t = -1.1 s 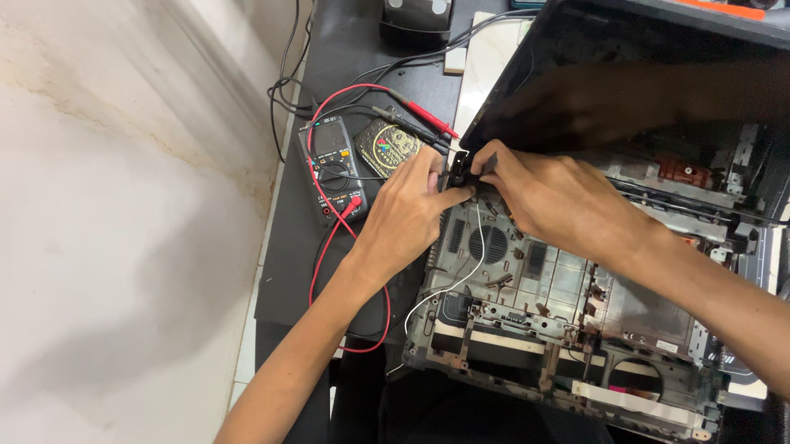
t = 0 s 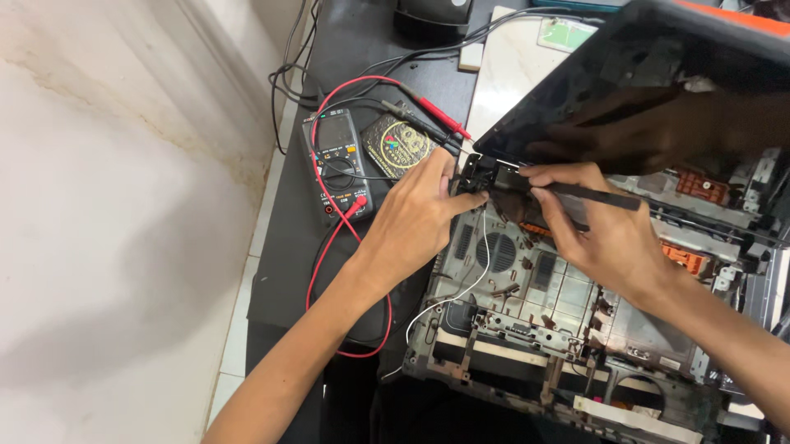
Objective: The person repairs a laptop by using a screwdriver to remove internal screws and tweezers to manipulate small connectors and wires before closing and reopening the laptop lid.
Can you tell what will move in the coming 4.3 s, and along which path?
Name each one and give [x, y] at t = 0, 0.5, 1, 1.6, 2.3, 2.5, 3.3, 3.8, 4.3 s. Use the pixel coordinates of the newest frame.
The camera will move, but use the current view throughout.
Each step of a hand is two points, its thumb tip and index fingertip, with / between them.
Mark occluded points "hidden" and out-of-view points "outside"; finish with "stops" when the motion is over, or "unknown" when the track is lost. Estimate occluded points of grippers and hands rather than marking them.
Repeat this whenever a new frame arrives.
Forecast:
black tweezers: [580, 194] [527, 175] [520, 173] [511, 180] [509, 169] [524, 175] [550, 179] [514, 166] [504, 172]
left hand: [453, 196]/[485, 193] [452, 191]/[479, 193] [470, 150]/[484, 105] [468, 150]/[499, 122] [477, 147]/[501, 125] [488, 169]/[487, 130] [464, 163]/[480, 135] [465, 163]/[460, 151] [464, 160]/[457, 153]
right hand: [545, 197]/[549, 168] [527, 194]/[519, 158] [520, 190]/[511, 161] [518, 194]/[508, 173] [525, 189]/[513, 167] [524, 192]/[518, 173] [535, 193]/[533, 167] [519, 188]/[516, 160] [516, 184]/[514, 167]

